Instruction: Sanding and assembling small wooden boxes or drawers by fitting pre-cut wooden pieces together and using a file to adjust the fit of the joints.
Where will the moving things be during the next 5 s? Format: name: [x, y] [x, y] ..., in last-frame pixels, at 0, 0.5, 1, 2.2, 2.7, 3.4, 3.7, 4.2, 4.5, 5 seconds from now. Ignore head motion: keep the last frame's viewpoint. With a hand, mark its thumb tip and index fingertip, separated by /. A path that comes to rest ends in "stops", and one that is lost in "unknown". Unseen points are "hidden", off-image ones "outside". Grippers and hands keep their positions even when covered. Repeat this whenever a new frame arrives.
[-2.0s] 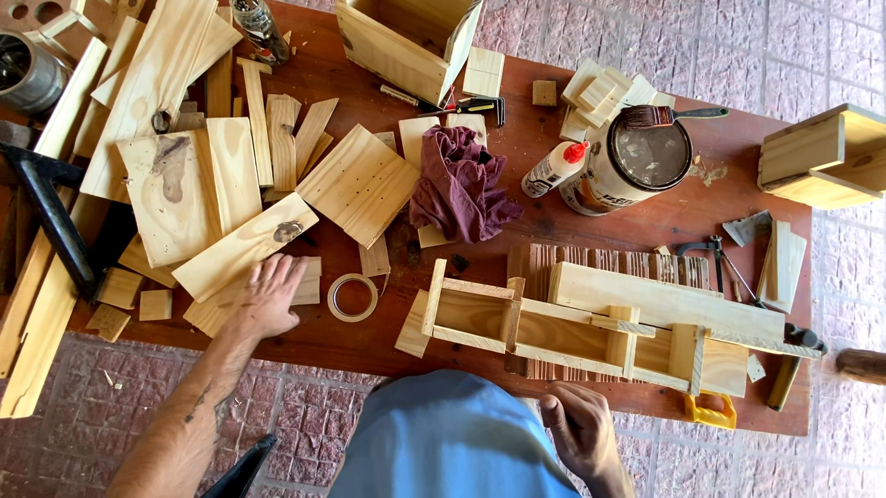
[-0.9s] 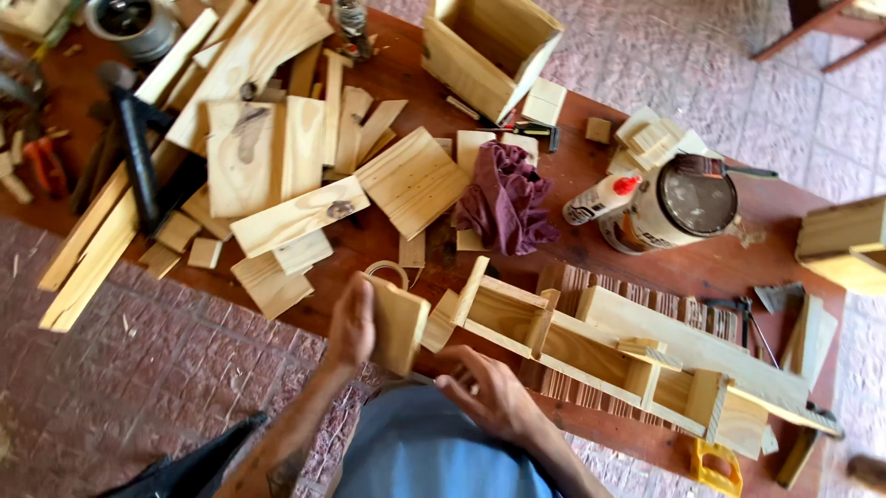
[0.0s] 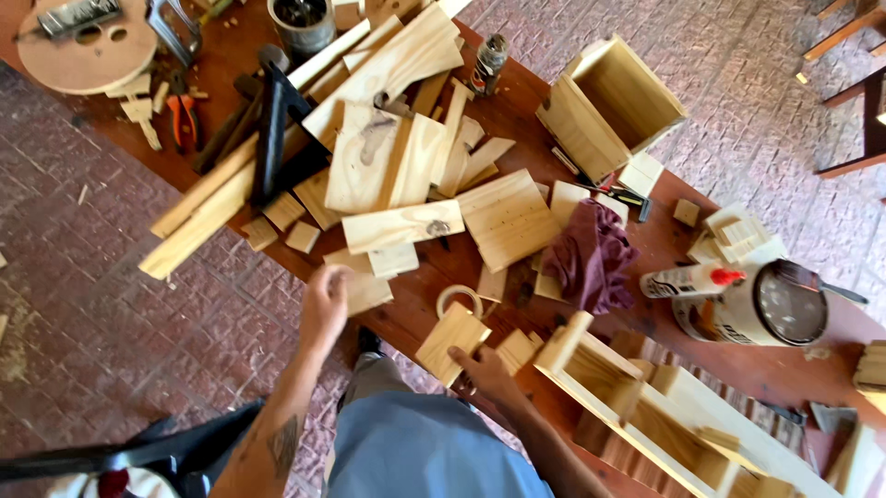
rectangular pine board: [453, 343] [450, 289] stops
small square wooden block: [284, 210] [284, 210] [301, 227] [448, 406] outside outside outside outside outside [852, 414]
small thick wooden block: [302, 237] [302, 237] [302, 237] [438, 418] outside [737, 497] [754, 487] outside outside [741, 443]
left hand: [344, 276]/[348, 272] [323, 252]/[303, 225] [320, 252]/[300, 226] [457, 404]/[451, 384] outside [721, 480]/[705, 485] outside/[726, 462] outside/[802, 492] outside/[760, 470] [719, 468]/[687, 418]
right hand: [451, 349]/[454, 367] [452, 295]/[447, 313] [465, 318]/[454, 327] [468, 472]/[504, 426] outside outside outside outside outside [808, 417]/[801, 379]

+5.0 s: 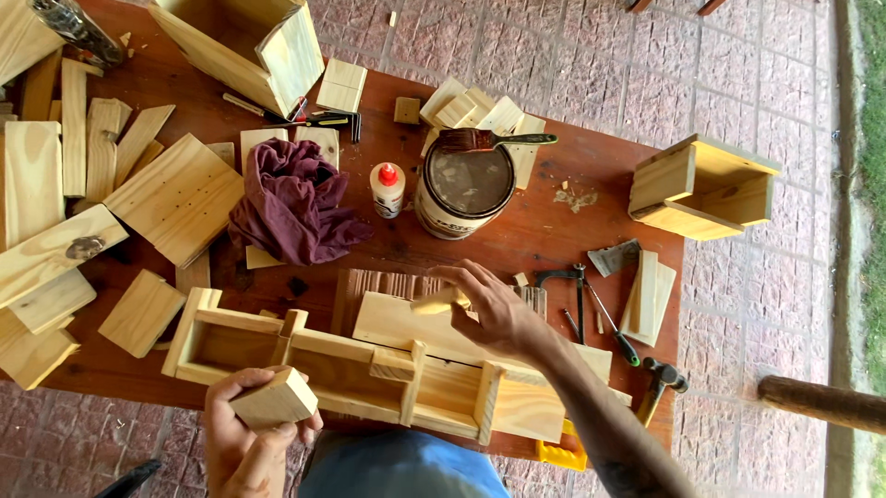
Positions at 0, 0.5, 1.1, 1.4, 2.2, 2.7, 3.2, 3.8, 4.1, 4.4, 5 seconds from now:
small square wooden block: [439, 300] [388, 316] [388, 317] [382, 323] [381, 327] [384, 320] [394, 284] [401, 290] [377, 290] [379, 295] [376, 313]
small thick wooden block: [274, 400] [256, 348] [266, 340] [258, 340] [258, 334] [260, 334] [269, 326] [338, 298] hidden hidden hidden
left hand: [290, 429]/[266, 383] [266, 371]/[255, 331] [276, 359]/[264, 323] [266, 361]/[255, 325] [268, 354]/[257, 318] [269, 357]/[257, 318] [259, 328]/[280, 308] [353, 287]/[356, 296] [357, 284]/[359, 294] [371, 283]/[370, 295] [342, 304]/[346, 314]
right hand: [457, 306]/[433, 272] [426, 321]/[419, 323] [396, 324]/[380, 323] [393, 326]/[376, 334] [396, 327]/[371, 323] [404, 303]/[381, 286] [403, 290]/[408, 274] [418, 289]/[404, 252] [374, 299]/[370, 261] [369, 295]/[374, 268] [369, 308]/[375, 292]

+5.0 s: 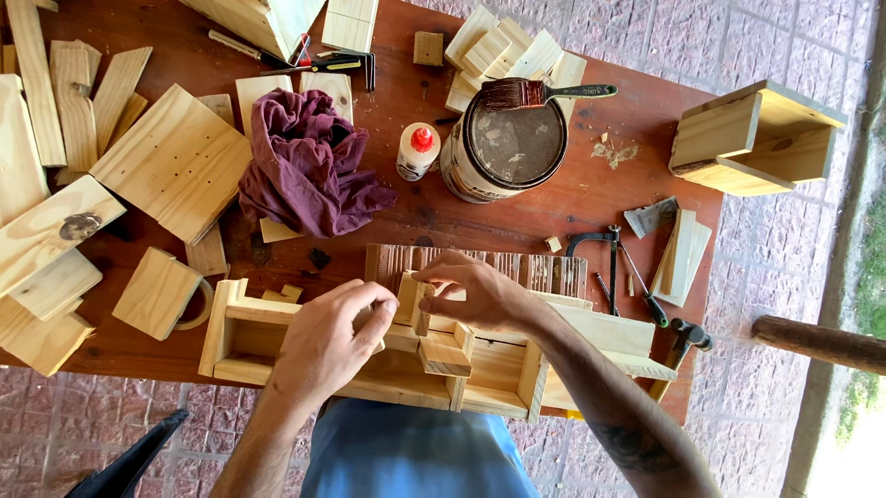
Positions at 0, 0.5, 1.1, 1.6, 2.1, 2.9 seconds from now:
small thick wooden block: hidden [368, 344] [365, 356] [346, 353] hidden hidden
left hand: [392, 306]/[394, 314] [394, 342]/[385, 335] [389, 351]/[387, 344] [367, 342]/[364, 346] [396, 389]/[400, 377] [402, 393]/[404, 367]
right hand: [417, 305]/[417, 281] [422, 308]/[414, 289] [441, 294]/[410, 295] stops

